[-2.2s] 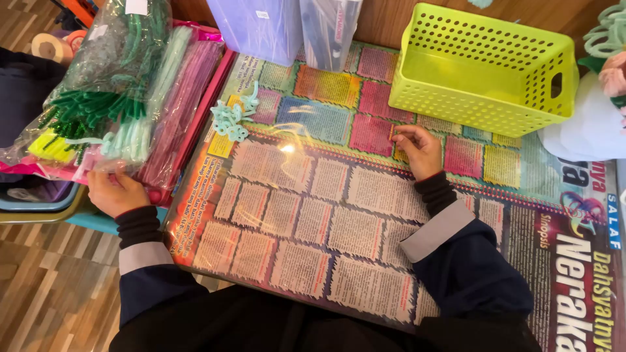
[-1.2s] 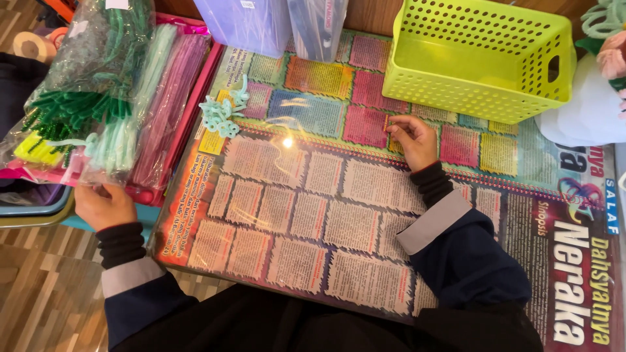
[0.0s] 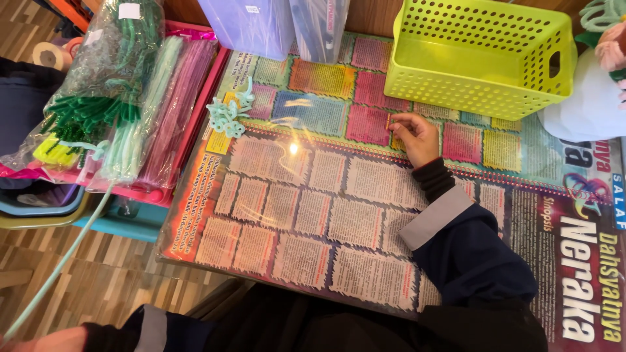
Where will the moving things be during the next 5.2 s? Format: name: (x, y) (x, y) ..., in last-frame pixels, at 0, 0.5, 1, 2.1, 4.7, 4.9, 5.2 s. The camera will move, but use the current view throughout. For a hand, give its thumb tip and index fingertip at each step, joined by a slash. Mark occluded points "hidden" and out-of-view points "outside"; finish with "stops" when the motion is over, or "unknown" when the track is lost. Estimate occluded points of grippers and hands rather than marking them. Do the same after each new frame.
mint green pipe cleaner: (66, 257) (167, 213) (332, 147) (389, 128) (394, 142) (393, 139) (397, 136)
left hand: outside/(6, 313) (6, 311)/(46, 304) (261, 111)/(262, 110) (299, 10)/outside unknown
right hand: (395, 125)/(393, 117) (395, 124)/(393, 116) (383, 122)/(374, 116) (390, 130)/(389, 127) (389, 142)/(390, 139) (390, 141)/(391, 138) (392, 137)/(394, 131)

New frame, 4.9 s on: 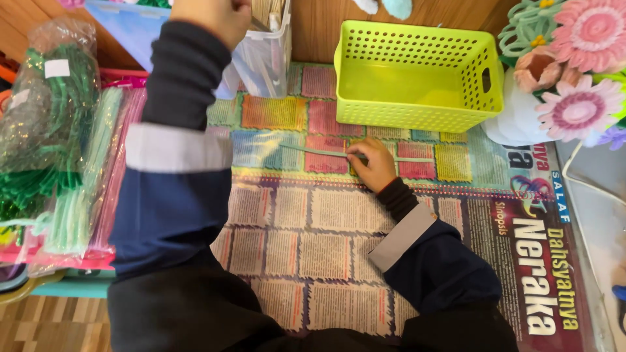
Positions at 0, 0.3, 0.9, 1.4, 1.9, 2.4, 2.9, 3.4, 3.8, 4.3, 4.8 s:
mint green pipe cleaner: (352, 155) (355, 152) (337, 160) (344, 160) (388, 145) (371, 157) (368, 169) (362, 162) (370, 170) (374, 160) (374, 168)
dark brown pen-like rod: hidden (244, 81) (316, 167) (323, 167) (327, 176) (326, 183) (337, 185) (346, 165) (335, 185) (336, 195) (325, 189)
left hand: (232, 11)/(233, 9) (207, 100)/(208, 92) (294, 166)/(298, 159) (309, 173)/(305, 166) (296, 177)/(307, 167) (326, 196)/(325, 183) (324, 187)/(335, 184) (308, 179)/(323, 166) (305, 176)/(318, 166) (318, 196)/(327, 187) (321, 195)/(326, 189)
right hand: (350, 158)/(350, 154) (351, 154)/(352, 148) (331, 176)/(327, 163) (338, 166)/(335, 158) (377, 162)/(356, 164) (334, 189)/(336, 187) (342, 192)/(339, 183) (356, 168)/(354, 165) (353, 184)/(349, 179) (352, 175)/(342, 175) (331, 193)/(330, 187)

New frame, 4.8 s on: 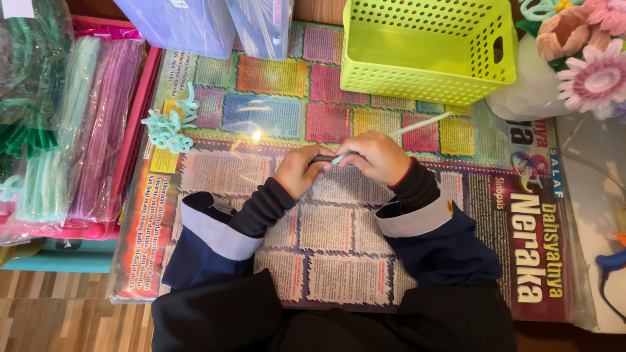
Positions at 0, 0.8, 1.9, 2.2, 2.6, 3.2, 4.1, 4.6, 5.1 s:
mint green pipe cleaner: (386, 137) (321, 137) (354, 148) (320, 133) (332, 148) (325, 134) (339, 153) (311, 115) (335, 141)
dark brown pen-like rod: (333, 158) (342, 131) (331, 158) (330, 126) (322, 147) (333, 132) (336, 153) (306, 116) (320, 141)
left hand: (328, 164)/(333, 158) (315, 146)/(320, 135) (306, 159)/(327, 151) (301, 140)/(305, 127) (294, 147)/(309, 133) (299, 142)/(307, 133) (294, 151)/(314, 144) (276, 129)/(281, 118) (287, 140)/(303, 131)
right hand: (340, 162)/(340, 155) (331, 146)/(327, 136) (370, 135)/(358, 128) (329, 151)/(324, 134) (344, 154)/(345, 149) (343, 142)/(335, 133) (370, 136)/(355, 136) (342, 151)/(335, 137) (381, 132)/(377, 136)

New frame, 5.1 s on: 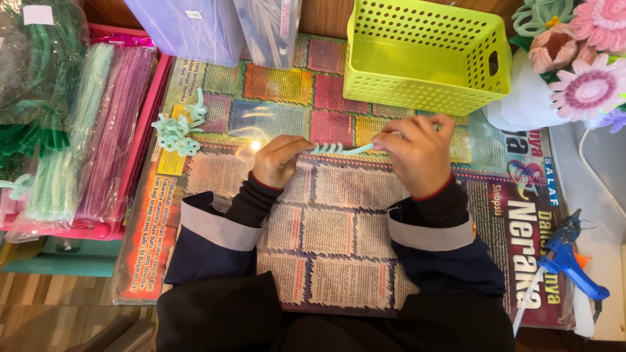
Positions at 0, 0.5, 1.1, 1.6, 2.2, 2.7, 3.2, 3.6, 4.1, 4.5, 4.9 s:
mint green pipe cleaner: (337, 149) (330, 142) (326, 132) (334, 137) (337, 137) (337, 136) (349, 146) (339, 150) (338, 150) (342, 150) (352, 144)
dark brown pen-like rod: (323, 149) (331, 141) (323, 133) (330, 137) (335, 138) (337, 137) (355, 143) (348, 151) (347, 149) (345, 148) (318, 155)
left hand: (291, 147)/(307, 139) (291, 149)/(304, 144) (292, 142)/(297, 133) (312, 147)/(306, 133) (321, 146)/(326, 145) (313, 141)/(320, 139) (340, 155)/(340, 142) (335, 159)/(334, 157) (331, 157)/(323, 148) (327, 156)/(322, 150) (308, 162)/(305, 154)
right hand: (382, 140)/(378, 144) (357, 141)/(348, 134) (350, 139)/(346, 132) (357, 140)/(355, 131) (356, 142)/(347, 132) (354, 141)/(351, 130) (364, 144)/(351, 135) (342, 157)/(339, 144) (339, 153)/(334, 151) (344, 149)/(338, 147) (355, 144)/(348, 142)

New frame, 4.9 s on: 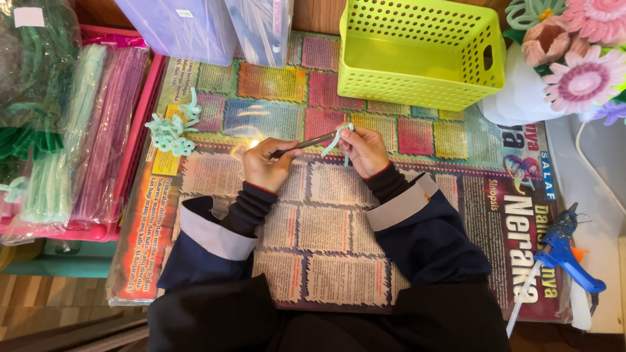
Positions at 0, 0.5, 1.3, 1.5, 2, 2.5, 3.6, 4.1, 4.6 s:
mint green pipe cleaner: (342, 132) (344, 133) (332, 138) (331, 138) (335, 141) stops
dark brown pen-like rod: (309, 144) (272, 155) (276, 171) stops
left hand: (298, 150)/(295, 142) (257, 161)/(252, 155) (323, 144)/(326, 139) (325, 142)/(327, 137) (325, 144)/(328, 141) (325, 141)/(329, 142) (335, 149)/(332, 142) (326, 143)/(328, 139) (328, 147)/(330, 142)
right hand: (346, 132)/(338, 130) (346, 137)/(339, 135) (331, 143)/(328, 135) (332, 144)/(327, 147) (340, 145)/(337, 125) (340, 143)/(340, 135) (341, 143)/(338, 139) (338, 147)/(339, 137) (352, 135)/(351, 130)

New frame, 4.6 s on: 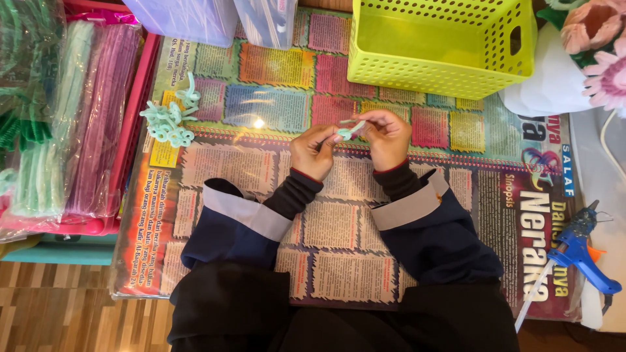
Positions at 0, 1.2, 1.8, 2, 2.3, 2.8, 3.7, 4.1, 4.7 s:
mint green pipe cleaner: (345, 133) (350, 132) (348, 135) (344, 130) (345, 130) (347, 132) (335, 122) (341, 125) (352, 140)
left hand: (336, 135)/(338, 130) (339, 134)/(341, 128) (337, 134)/(340, 129) (335, 132)/(336, 126) (334, 132)/(337, 126) (337, 133)/(339, 126) (326, 123)/(327, 117) (333, 128)/(333, 122) (345, 144)/(353, 130)
right hand: (362, 122)/(361, 117) (363, 123)/(365, 119) (353, 130)/(351, 127) (353, 127)/(352, 123) (350, 128)/(347, 124) (354, 125)/(345, 125) (333, 151)/(337, 151) (346, 136)/(349, 128) (356, 141)/(359, 121)

